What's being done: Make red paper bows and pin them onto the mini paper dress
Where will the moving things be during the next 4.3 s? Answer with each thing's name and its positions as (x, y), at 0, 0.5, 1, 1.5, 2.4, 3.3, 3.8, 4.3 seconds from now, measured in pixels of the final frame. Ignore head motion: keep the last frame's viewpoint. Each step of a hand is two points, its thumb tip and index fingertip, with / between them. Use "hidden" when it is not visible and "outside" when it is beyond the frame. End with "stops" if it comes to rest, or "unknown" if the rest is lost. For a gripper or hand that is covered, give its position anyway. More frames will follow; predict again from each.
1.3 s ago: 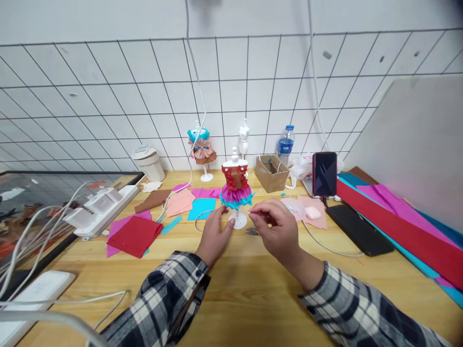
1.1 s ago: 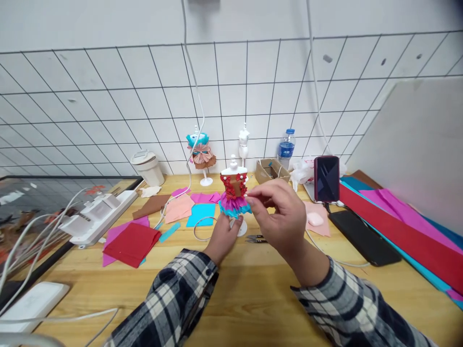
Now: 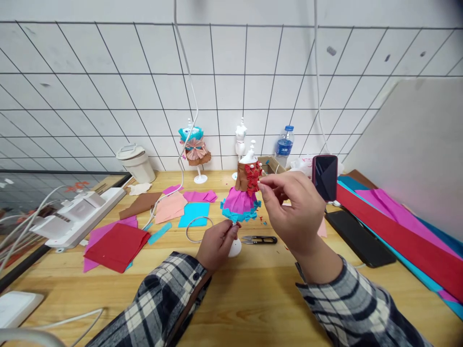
mini mannequin with red, pink and blue paper dress: (245, 192) (246, 193) (247, 193) (248, 195) (247, 194) (235, 196) (231, 196) (232, 193)
left hand: (236, 228)/(236, 240) (236, 230)/(236, 239) (237, 231)/(235, 242) (236, 232)/(234, 242) (237, 231)/(235, 241) (231, 223)/(234, 225) (234, 221)/(237, 220) (235, 221)/(236, 218)
right hand: (266, 186)/(261, 185) (267, 185)/(262, 183) (266, 186)/(262, 184) (267, 186)/(265, 188) (263, 188)/(264, 188) (267, 231)/(265, 234) (265, 237)/(263, 241) (264, 240)/(261, 239)

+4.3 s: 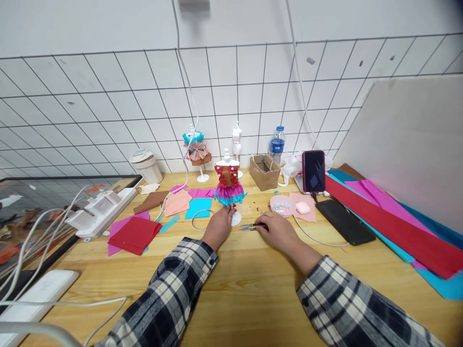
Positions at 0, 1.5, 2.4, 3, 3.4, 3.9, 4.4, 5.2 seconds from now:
thin roll of double-sided tape: (203, 220) (233, 234) (227, 231) (232, 242) (223, 231) (206, 220) stops
left hand: (233, 210)/(235, 208) (231, 242)/(235, 240) (232, 245)/(236, 239) (231, 244)/(232, 253) (219, 233)/(221, 242) (215, 228)/(215, 224) (235, 246)/(235, 254) (234, 248)/(236, 256)
right hand: (259, 226)/(256, 226) (239, 238)/(232, 227) (237, 241)/(239, 238) (238, 241)/(235, 242) (239, 240)/(235, 242) (240, 235)/(238, 238) (238, 241)/(237, 245) (239, 244)/(236, 244)

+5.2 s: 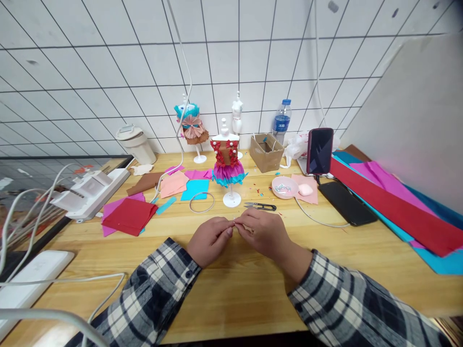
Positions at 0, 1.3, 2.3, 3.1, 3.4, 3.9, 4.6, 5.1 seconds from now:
small piece of white tape: (234, 223) (234, 226) (231, 226) (232, 225) (235, 222) (238, 217) (270, 148) hidden
left hand: (233, 229)/(236, 237) (232, 228)/(231, 239) (231, 227)/(231, 237) (232, 229)/(234, 233) (233, 230)/(236, 231) (232, 231)/(239, 228) (234, 236)/(244, 233) (228, 226)/(236, 222)
right hand: (239, 225)/(236, 225) (237, 227)/(237, 229) (235, 228)/(232, 228) (234, 227)/(234, 226) (239, 219)/(238, 222) (239, 218)/(239, 219) (270, 148)/(274, 144) (280, 157)/(271, 152)

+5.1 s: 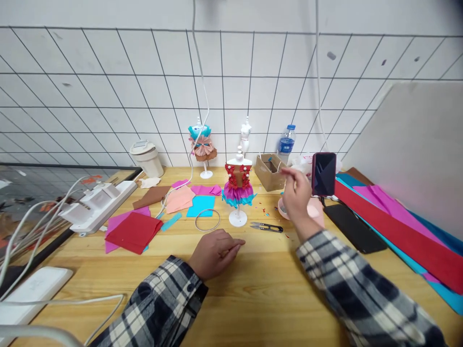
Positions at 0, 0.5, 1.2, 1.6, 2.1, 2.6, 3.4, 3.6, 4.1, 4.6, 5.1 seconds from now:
small white pearl bead: hidden hidden hidden hidden hidden hidden hidden (270, 212) (241, 245) (243, 243) (245, 241)
left hand: (237, 248)/(246, 244) (238, 251)/(249, 246) (241, 249)/(245, 250) (240, 245)/(245, 245) (234, 242)/(236, 248) (234, 236)/(241, 224) (242, 242)/(244, 242) (244, 246)/(248, 244) (243, 248)/(246, 247) (244, 249)/(246, 251) (247, 254)/(252, 246)
right hand: (290, 180)/(281, 174) (248, 240)/(242, 239) (246, 245)/(246, 246) (247, 244)/(240, 242) (256, 249)/(235, 243) (300, 196)/(298, 195) (295, 202)/(294, 201) (273, 212)/(271, 212) (244, 245)/(241, 244) (246, 247)/(243, 244) (249, 242)/(245, 242)

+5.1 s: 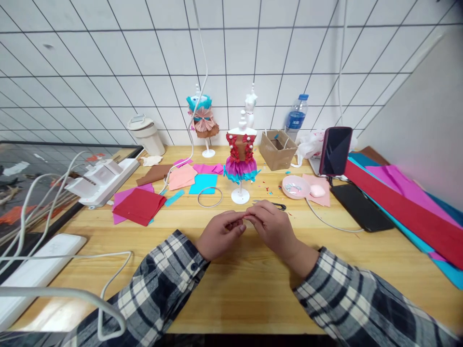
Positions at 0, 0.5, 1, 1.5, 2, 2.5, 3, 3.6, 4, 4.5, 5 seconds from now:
small white pearl bead: (244, 216) (247, 214) (244, 215) (237, 211) (242, 217) (255, 193) (252, 155) (250, 157) (251, 158) (251, 158) (252, 154)
left hand: (247, 227)/(251, 220) (242, 218)/(243, 210) (240, 217)/(243, 214) (238, 212)/(236, 215) (243, 216)/(241, 220) (235, 202)/(233, 194) (241, 189)/(239, 190) (241, 192)/(240, 196) stops
right hand: (249, 217)/(245, 217) (248, 212)/(247, 216) (247, 213)/(247, 220) (246, 219)/(244, 213) (245, 219)/(241, 218) (257, 194)/(254, 194) (256, 156)/(254, 155) (255, 160)/(252, 158) (256, 163)/(253, 159) (256, 162)/(252, 159) (267, 159)/(263, 154)

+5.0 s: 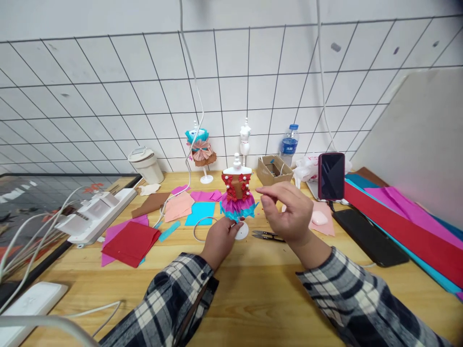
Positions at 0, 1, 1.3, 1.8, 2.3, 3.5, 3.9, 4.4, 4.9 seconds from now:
thin roll of double-sided tape: (206, 229) (213, 230) (237, 246) (242, 246) (233, 245) (233, 250) (238, 255) (235, 249) (210, 230)
left hand: (240, 224)/(240, 227) (213, 239)/(211, 242) (238, 253)/(240, 252) (243, 265)/(249, 244) (242, 265)/(248, 255) (240, 264)/(245, 266) (236, 259)/(237, 268) (231, 254)/(234, 262) (217, 237)/(214, 229)
right hand: (264, 198)/(259, 193) (250, 248)/(244, 246) (248, 253)/(242, 227) (249, 256)/(248, 235) (245, 257)/(244, 246) (249, 253)/(244, 252) (246, 257)/(243, 258) (245, 258)/(240, 259) (250, 250)/(248, 252)

